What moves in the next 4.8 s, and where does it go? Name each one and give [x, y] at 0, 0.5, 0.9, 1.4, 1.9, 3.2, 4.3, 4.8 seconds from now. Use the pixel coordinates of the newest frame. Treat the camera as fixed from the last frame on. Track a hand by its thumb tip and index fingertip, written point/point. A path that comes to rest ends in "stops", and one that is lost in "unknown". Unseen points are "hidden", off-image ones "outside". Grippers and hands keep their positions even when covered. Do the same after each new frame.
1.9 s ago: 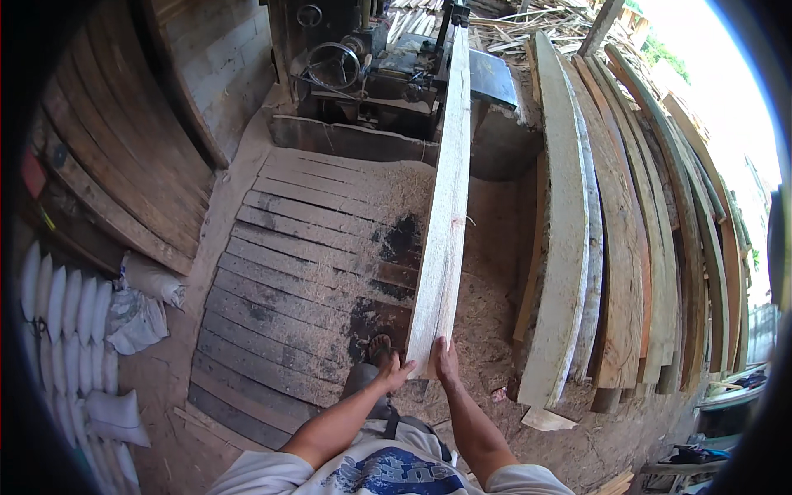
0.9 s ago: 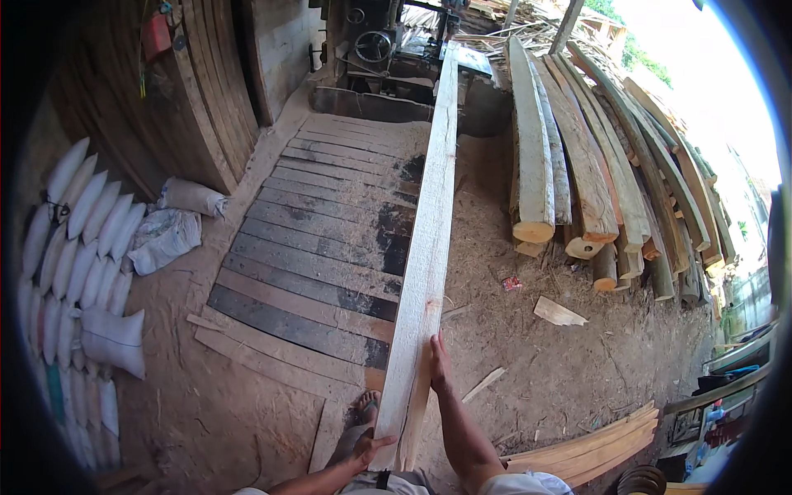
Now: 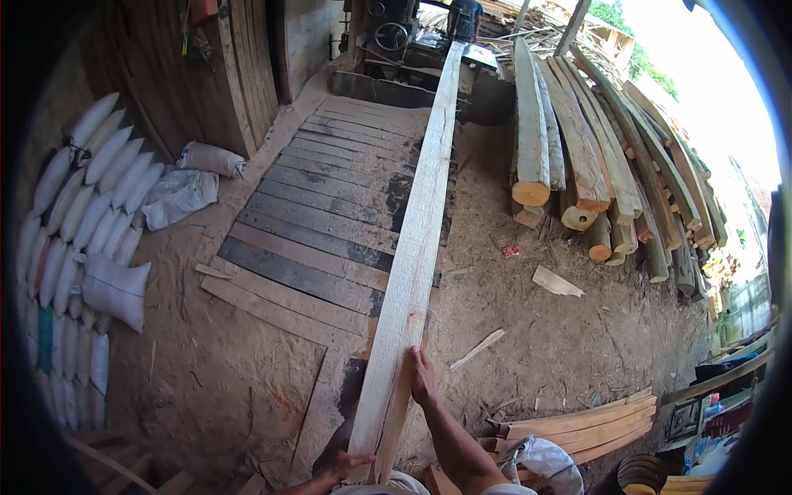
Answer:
long pale wooden plank: [421, 229] [432, 154] [441, 116] [447, 82] [451, 65] [457, 43] [464, 31] [458, 64]
left hand: [371, 459]/[363, 450] [395, 381]/[384, 375] [415, 298]/[403, 298] [427, 210]/[415, 226] [441, 141]/[435, 151] [451, 65]/[452, 72] [415, 111]/[408, 114] [422, 106]/[417, 111]
right hand: [415, 348]/[411, 344] [435, 268]/[429, 271] [445, 207]/[438, 213] [452, 145]/[445, 153] [455, 113]/[453, 120] [460, 74]/[461, 74] [476, 91]/[480, 96] [449, 82]/[463, 80]

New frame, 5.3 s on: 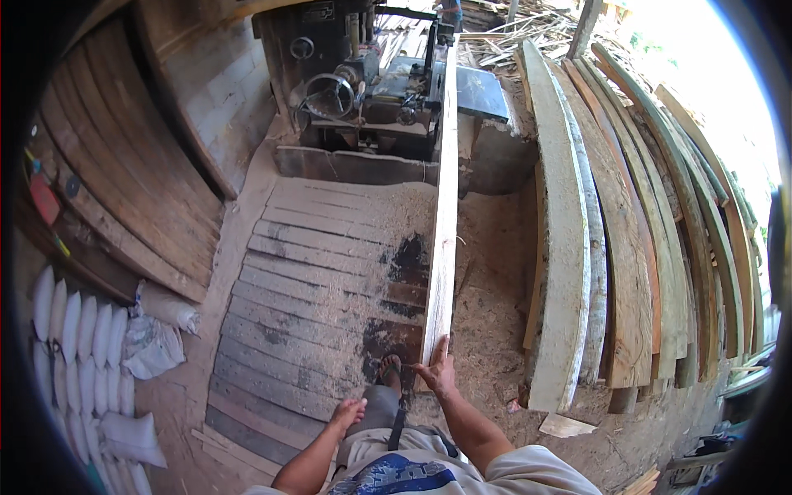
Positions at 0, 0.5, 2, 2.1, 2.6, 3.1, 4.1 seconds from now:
long pale wooden plank: [447, 198] [433, 378] outside outside outside [407, 374] [431, 145]
left hand: [363, 401]/[362, 405] [397, 494]/[415, 488] outside outside outside outside [421, 332]/[422, 327]
right hand: [417, 370]/[452, 337] outside/[440, 485] outside outside outside [408, 446]/[410, 429] [430, 200]/[432, 201]

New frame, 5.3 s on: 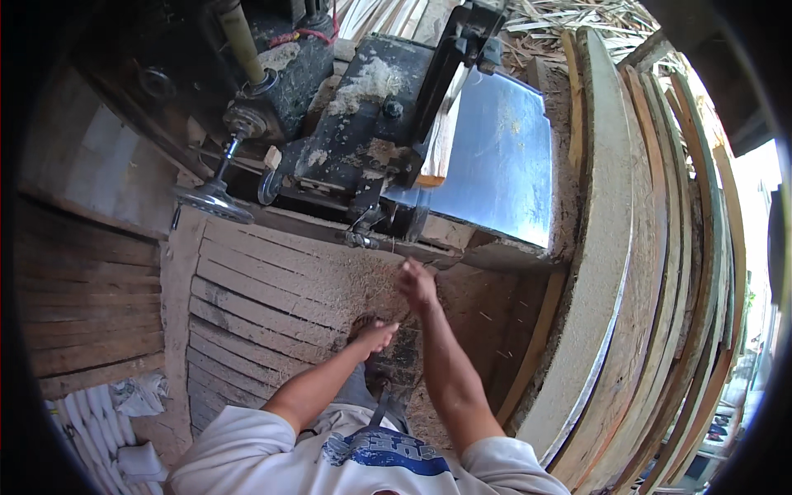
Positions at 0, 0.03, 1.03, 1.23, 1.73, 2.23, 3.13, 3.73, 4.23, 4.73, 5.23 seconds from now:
long pale wooden plank: [445, 124] [445, 124] [445, 124] [445, 124] [445, 124] [445, 124] [445, 124] [508, 221] [469, 256] [443, 280] [399, 381]
dark metal saw fence knob: [360, 238] [360, 238] [360, 238] [360, 238] [360, 238] [360, 238] [375, 239] [366, 225] [372, 235] stops
left hand: [398, 324]/[389, 334] [394, 338]/[383, 346] [388, 463]/[388, 451] [392, 468]/[393, 455] [450, 365]/[439, 341] [355, 309]/[345, 297] [397, 220]/[384, 221] [375, 224]/[365, 227] [352, 222]/[352, 226] [404, 257]/[410, 269] [377, 462]/[375, 457]
right hand: [408, 261]/[403, 263] [404, 287]/[401, 289] [359, 473]/[352, 471] [370, 483]/[361, 479] [447, 468]/[449, 465] [532, 431]/[544, 425] [385, 452]/[393, 444] [491, 269]/[526, 256] [450, 353]/[475, 329] [387, 469]/[396, 455] outside

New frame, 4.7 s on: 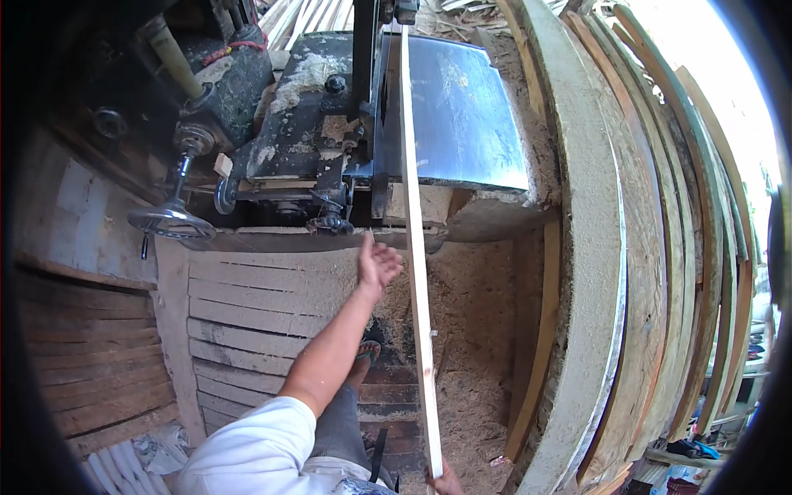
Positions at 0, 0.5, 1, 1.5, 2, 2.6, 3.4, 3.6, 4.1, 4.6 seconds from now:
long pale wooden plank: [417, 254] [406, 451] outside [383, 435] [371, 299] [377, 298] [376, 230] [371, 183] [383, 117] [384, 50]
left hand: [363, 237]/[375, 249] [408, 468]/[405, 463] [400, 490]/[398, 493] [388, 401]/[387, 405] [380, 431]/[386, 436] [378, 312]/[382, 334] [367, 367]/[396, 391] [343, 292]/[386, 312] [395, 318]/[406, 335] [298, 407]/[301, 418]
right hand: [424, 473]/[429, 456] outside outside outside [378, 466]/[386, 460] [418, 476]/[395, 483] [392, 295]/[378, 302] [378, 326]/[385, 298] [386, 184]/[387, 178] [367, 418]/[368, 413]

